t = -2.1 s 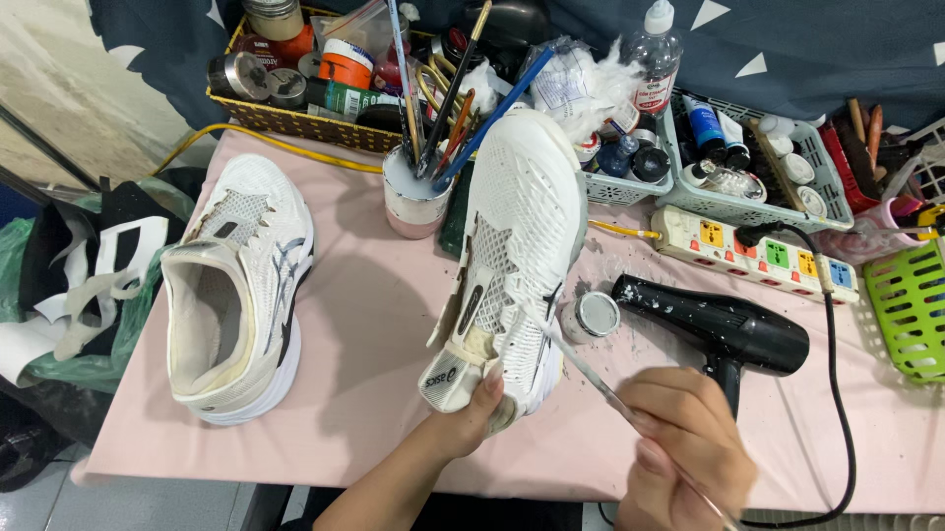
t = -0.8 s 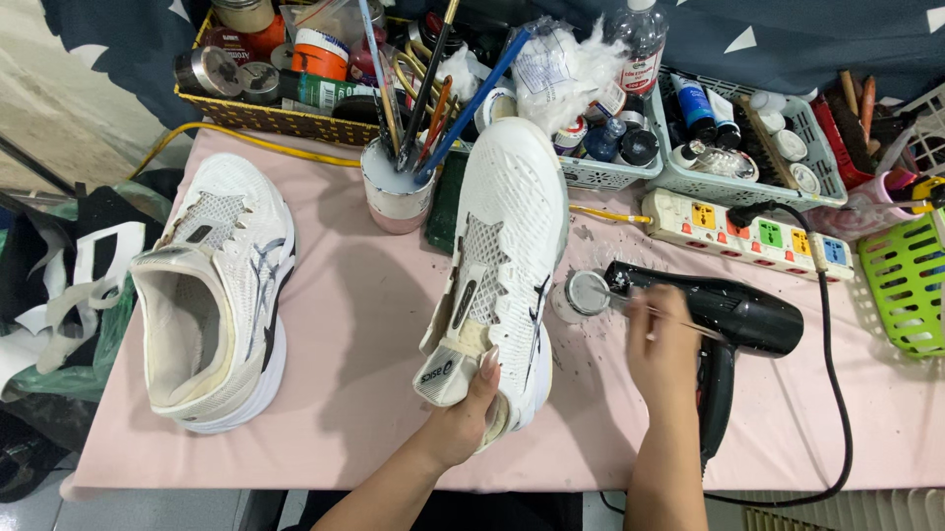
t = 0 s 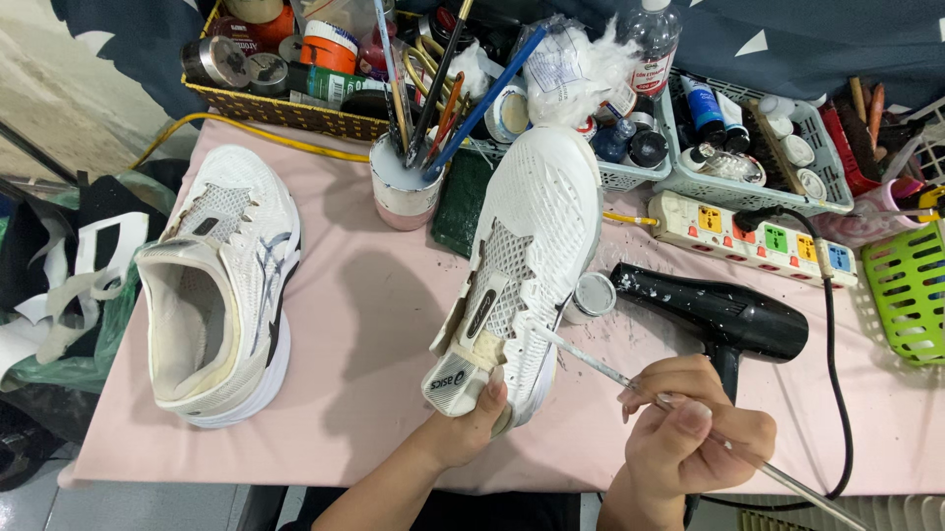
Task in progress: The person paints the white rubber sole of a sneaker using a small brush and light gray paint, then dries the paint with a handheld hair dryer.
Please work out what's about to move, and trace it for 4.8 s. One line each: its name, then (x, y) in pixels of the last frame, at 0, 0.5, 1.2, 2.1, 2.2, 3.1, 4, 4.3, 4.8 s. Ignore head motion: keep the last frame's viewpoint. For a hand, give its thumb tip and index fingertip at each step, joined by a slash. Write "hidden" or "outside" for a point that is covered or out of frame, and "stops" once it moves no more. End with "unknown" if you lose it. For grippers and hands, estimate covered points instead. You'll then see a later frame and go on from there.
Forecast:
thin clear-handled paintbrush: (691, 425) (674, 430) (688, 420) (649, 421) (637, 418) (659, 403) (673, 420) (673, 413) (648, 429)
left hand: (496, 379)/(508, 405) (496, 377)/(507, 402) (496, 378)/(519, 342) (497, 373)/(520, 349) (498, 372)/(522, 355) (502, 371)/(521, 340) (488, 364)/(512, 330) (484, 363)/(508, 328) (470, 353)/(506, 324)
right hand: (703, 401)/(713, 406) (689, 422)/(703, 416) (727, 427)/(741, 417) (626, 396)/(647, 396) (616, 387)/(635, 393) (645, 385)/(659, 385) (643, 385)/(656, 380) (644, 378)/(649, 380) (621, 402)/(639, 394)

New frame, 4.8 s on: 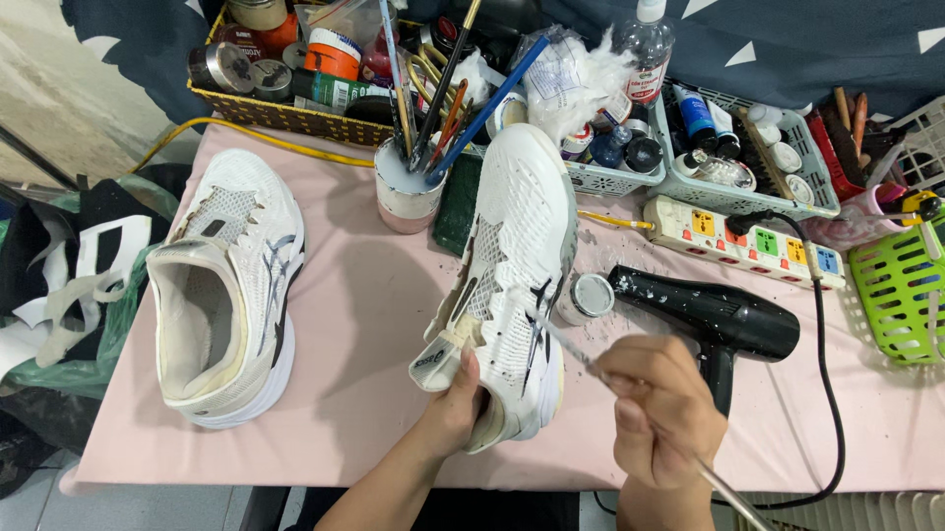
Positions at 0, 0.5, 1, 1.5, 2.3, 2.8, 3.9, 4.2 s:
thin clear-handled paintbrush: (650, 420) (637, 443) (602, 449) (663, 416) (739, 374) (629, 463) stops
left hand: (471, 352)/(505, 325) (458, 341)/(498, 312) (437, 329)/(489, 295) (400, 318)/(491, 284) (423, 317)/(505, 291) (436, 328)/(510, 297) stops
right hand: (623, 395)/(640, 387) (617, 424)/(630, 418) (582, 441)/(598, 430) (722, 421)/(718, 408) (744, 361)/(739, 363) (614, 458)/(616, 440) (602, 459)/(612, 444) (595, 475)/(606, 449)

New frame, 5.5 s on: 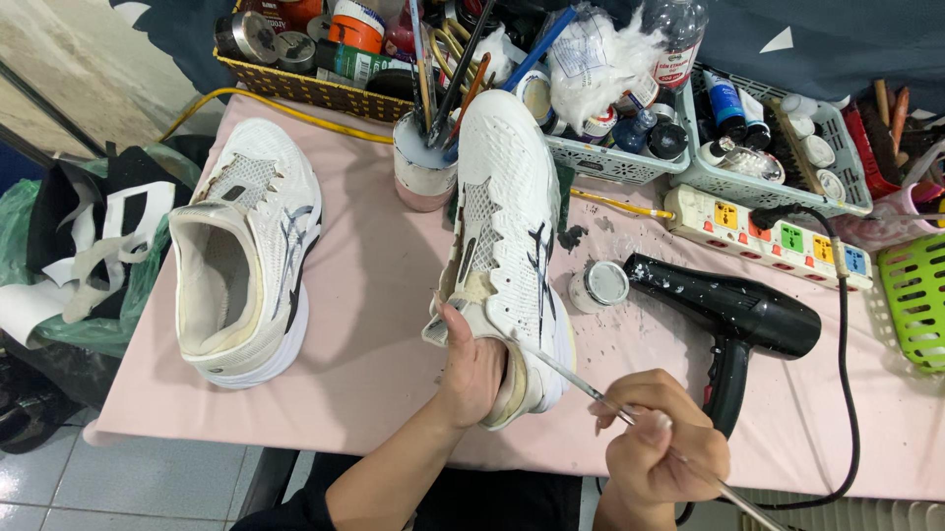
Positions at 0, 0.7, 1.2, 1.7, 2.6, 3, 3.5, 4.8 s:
white sneaker with black stripes: (508, 258) (518, 252) (517, 250) (502, 250) (556, 231) (590, 229) (605, 241) (595, 233)
thin clear-handled paintbrush: (647, 432) (656, 424) (643, 428) (719, 430) (661, 299) (786, 421) (767, 414) (744, 424)
left hand: (444, 306)/(518, 265) (418, 317)/(511, 267) (398, 304)/(503, 253) (378, 290)/(486, 242) (430, 226)/(550, 215) (489, 205)/(591, 201) (522, 218)/(610, 224) (506, 209)/(597, 201)
right hand: (670, 409)/(673, 416) (659, 402)/(666, 409) (648, 400)/(643, 403) (783, 441)/(769, 436) (637, 288)/(647, 291) (840, 422)/(826, 416) (788, 401)/(784, 397) (757, 404)/(754, 399)

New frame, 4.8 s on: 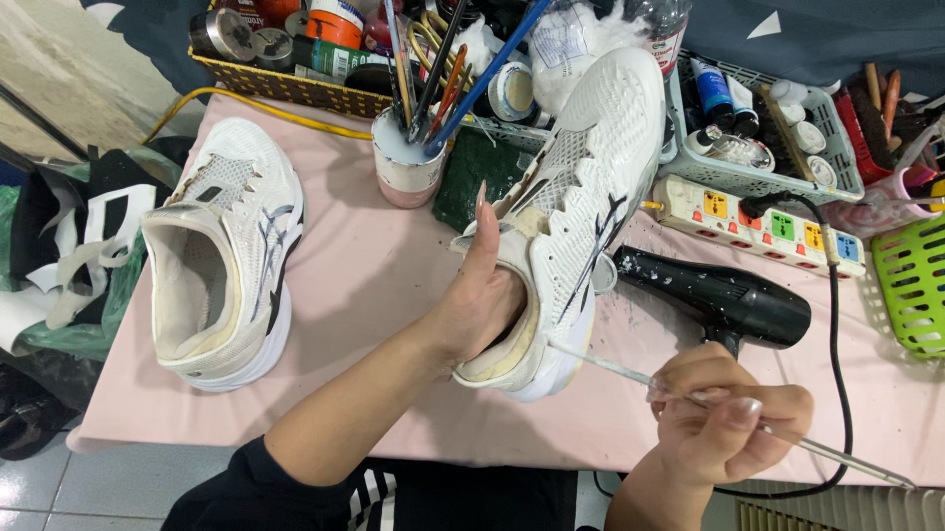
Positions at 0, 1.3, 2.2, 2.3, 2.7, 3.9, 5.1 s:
white sneaker with black stripes: (573, 226) (566, 216) (563, 215) (564, 212) (587, 137) (577, 114) (575, 118)
thin clear-handled paintbrush: (729, 414) (708, 428) (706, 431) (708, 435) (774, 388) (709, 383) (696, 394)
left hand: (480, 204)/(577, 193) (462, 199)/(562, 186) (457, 196)/(563, 184) (461, 190)/(568, 184) (470, 104)/(595, 102) (447, 101)/(583, 92) (444, 101)/(581, 91)
right hand: (742, 393)/(740, 389) (722, 407)/(717, 404) (715, 409)/(714, 406) (734, 415)/(727, 410) (829, 401)/(807, 385) (737, 368)/(737, 370) (716, 374)/(717, 377)

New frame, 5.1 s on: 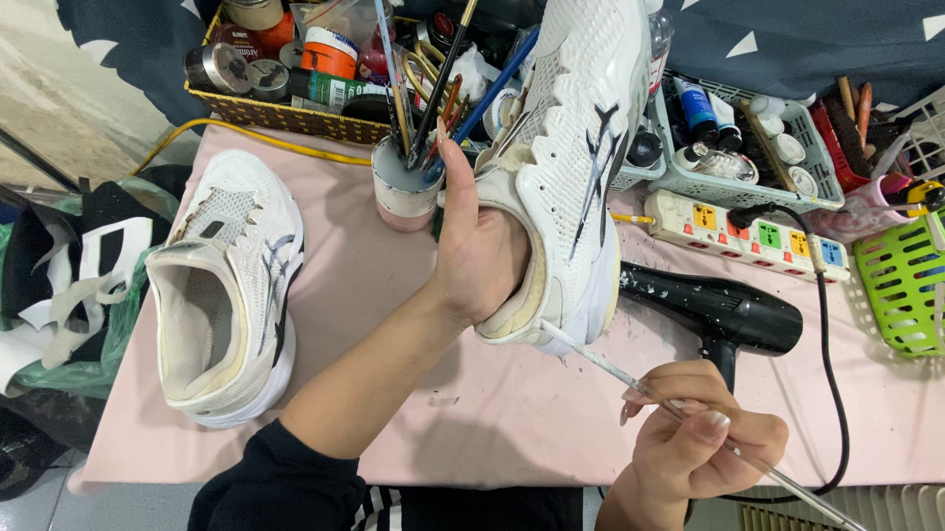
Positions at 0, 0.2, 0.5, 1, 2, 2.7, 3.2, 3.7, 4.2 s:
white sneaker with black stripes: (570, 156) (571, 156) (570, 155) (563, 152) (557, 150) (555, 148) (555, 150) (556, 147) (606, 175)
thin clear-handled paintbrush: (700, 429) (697, 432) (693, 432) (677, 439) (679, 442) (664, 444) (657, 444) (664, 447) (713, 424)
left hand: (440, 143)/(573, 128) (440, 144)/(573, 129) (440, 143)/(571, 128) (424, 148)/(572, 127) (416, 177)/(554, 135) (415, 176)/(558, 136) (415, 174)/(552, 133) (417, 172)/(559, 132) (456, 180)/(581, 151)
right hand: (719, 410)/(719, 410) (721, 415)/(713, 415) (716, 418)/(711, 417) (739, 454)/(729, 443) (735, 451)/(724, 449) (730, 460)/(705, 456) (717, 466)/(712, 458) (738, 474)/(725, 462) (760, 463)/(770, 451)

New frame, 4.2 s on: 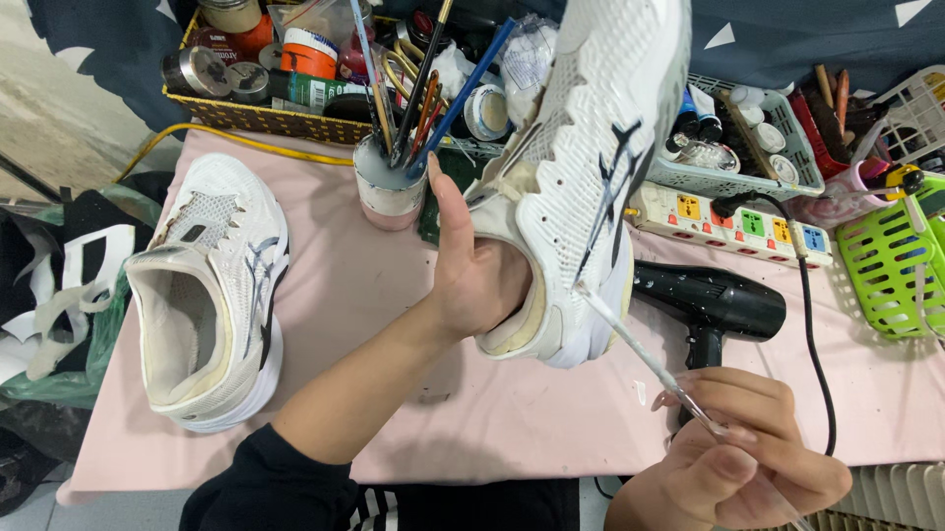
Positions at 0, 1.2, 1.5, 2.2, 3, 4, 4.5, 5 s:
white sneaker with black stripes: (585, 170) (610, 179) (611, 177) (602, 178) (602, 178) (597, 175) stops
thin clear-handled paintbrush: (698, 413) (716, 395) (718, 395) (682, 409) (688, 409) (663, 435) (655, 438) (632, 451)
left hand: (434, 180)/(559, 146) (501, 202)/(594, 182) (501, 203)/(593, 185) (491, 196)/(588, 175) (487, 194)/(585, 172) (481, 185)/(583, 163) (474, 180)/(584, 159) (475, 179)/(580, 156)
right hand: (744, 450)/(756, 437) (703, 379)/(737, 371) (705, 379)/(742, 374) (700, 406)/(716, 399) (721, 428)/(743, 416) (708, 460)/(724, 451) (708, 458)/(709, 447) (672, 456)/(647, 467)

